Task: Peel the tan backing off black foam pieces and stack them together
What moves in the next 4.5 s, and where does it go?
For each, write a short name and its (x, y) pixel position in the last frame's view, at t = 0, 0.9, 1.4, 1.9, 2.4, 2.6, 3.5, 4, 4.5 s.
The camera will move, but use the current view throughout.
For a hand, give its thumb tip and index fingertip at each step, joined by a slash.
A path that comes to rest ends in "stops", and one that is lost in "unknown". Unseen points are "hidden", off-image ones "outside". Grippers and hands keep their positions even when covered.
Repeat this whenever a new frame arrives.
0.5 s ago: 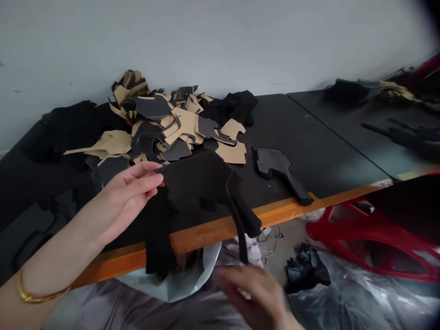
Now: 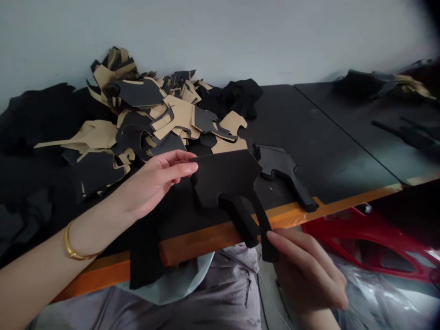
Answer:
black foam piece: (228, 179) (220, 183) stops
left hand: (199, 168)/(195, 160) (201, 183)/(197, 172) (200, 184)/(197, 173) (201, 185)/(198, 175) (202, 184)/(198, 174) stops
right hand: (274, 239)/(268, 237) (253, 222)/(255, 219) (252, 221)/(255, 219) (251, 221)/(256, 219) (252, 222)/(255, 214) (253, 222)/(252, 215) (252, 222)/(247, 216) (251, 221)/(245, 215) (250, 222)/(243, 215)

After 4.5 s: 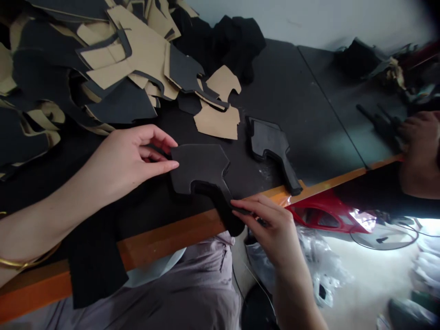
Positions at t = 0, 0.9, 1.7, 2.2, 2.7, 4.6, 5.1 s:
black foam piece: (203, 168) (203, 169) (201, 164) (200, 163) (200, 160) (281, 156) (287, 140)
left hand: (179, 162)/(174, 148) (179, 165)/(174, 150) (173, 157)/(176, 154) (179, 152)/(172, 149) (179, 146)/(174, 142) (203, 111)/(211, 108) unknown
right hand: (237, 211)/(229, 204) (259, 216)/(241, 196) (187, 207)/(170, 184) (181, 217)/(165, 183) (188, 193)/(194, 152) (311, 194)/(343, 169) (289, 185)/(289, 167)

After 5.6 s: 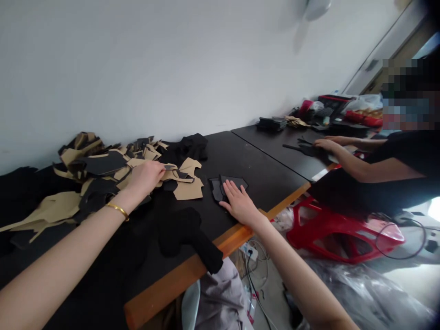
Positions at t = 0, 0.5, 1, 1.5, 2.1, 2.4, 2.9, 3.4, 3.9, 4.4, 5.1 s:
black foam piece: (165, 171) (151, 252) outside outside outside outside outside outside outside outside (87, 266)
tan backing paper: hidden hidden hidden hidden hidden outside (168, 302) outside hidden hidden hidden
left hand: (165, 168)/(165, 171) (99, 305)/(125, 295) outside outside outside outside unknown
right hand: (220, 199)/(222, 183) (160, 253)/(168, 247) outside outside outside outside/(107, 321) (173, 271)/(188, 253) (215, 302)/(218, 298) outside outside outside

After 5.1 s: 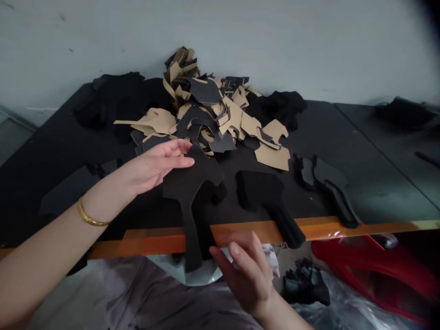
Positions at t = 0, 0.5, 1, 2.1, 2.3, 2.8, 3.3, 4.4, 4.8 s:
black foam piece: (192, 180) (199, 183) (200, 185) (202, 186) (202, 186) (201, 188) (201, 186) (199, 191) (199, 190)
left hand: (194, 160)/(192, 148) (205, 167)/(199, 158) (205, 173)/(199, 164) (207, 174)/(199, 166) (207, 174)/(199, 166) (204, 175)/(197, 167) (205, 175)/(197, 167) (205, 178)/(203, 168) (201, 185)/(203, 168)
right hand: (222, 254)/(223, 244) (216, 244)/(208, 236) (216, 246)/(208, 238) (216, 249)/(207, 237) (215, 248)/(207, 236) (214, 248)/(206, 238) (218, 251)/(208, 238) (221, 243)/(209, 240) (226, 243)/(210, 239)

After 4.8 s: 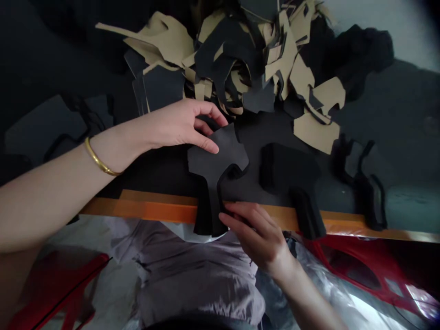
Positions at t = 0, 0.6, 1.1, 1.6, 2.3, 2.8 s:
left hand: (221, 153)/(225, 128) (220, 155)/(225, 132) (218, 152)/(224, 132) (219, 149)/(235, 101) (236, 159)/(232, 113) (233, 162)/(221, 125)
right hand: (238, 224)/(222, 218) (205, 234)/(199, 210) (205, 236)/(198, 210) (206, 235)/(198, 210) (206, 229)/(198, 210) (204, 233)/(199, 211)

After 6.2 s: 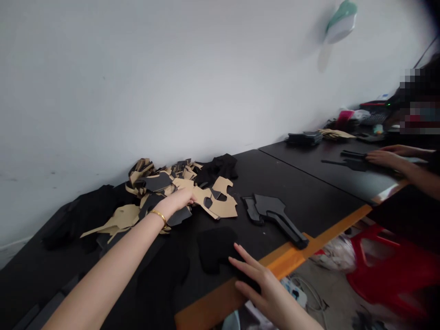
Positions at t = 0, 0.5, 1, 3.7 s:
black foam piece with tan backing: hidden (196, 202) (204, 273) (174, 250)
right hand: (238, 283)/(228, 260) (261, 261)/(249, 242) (215, 294)/(216, 309) outside

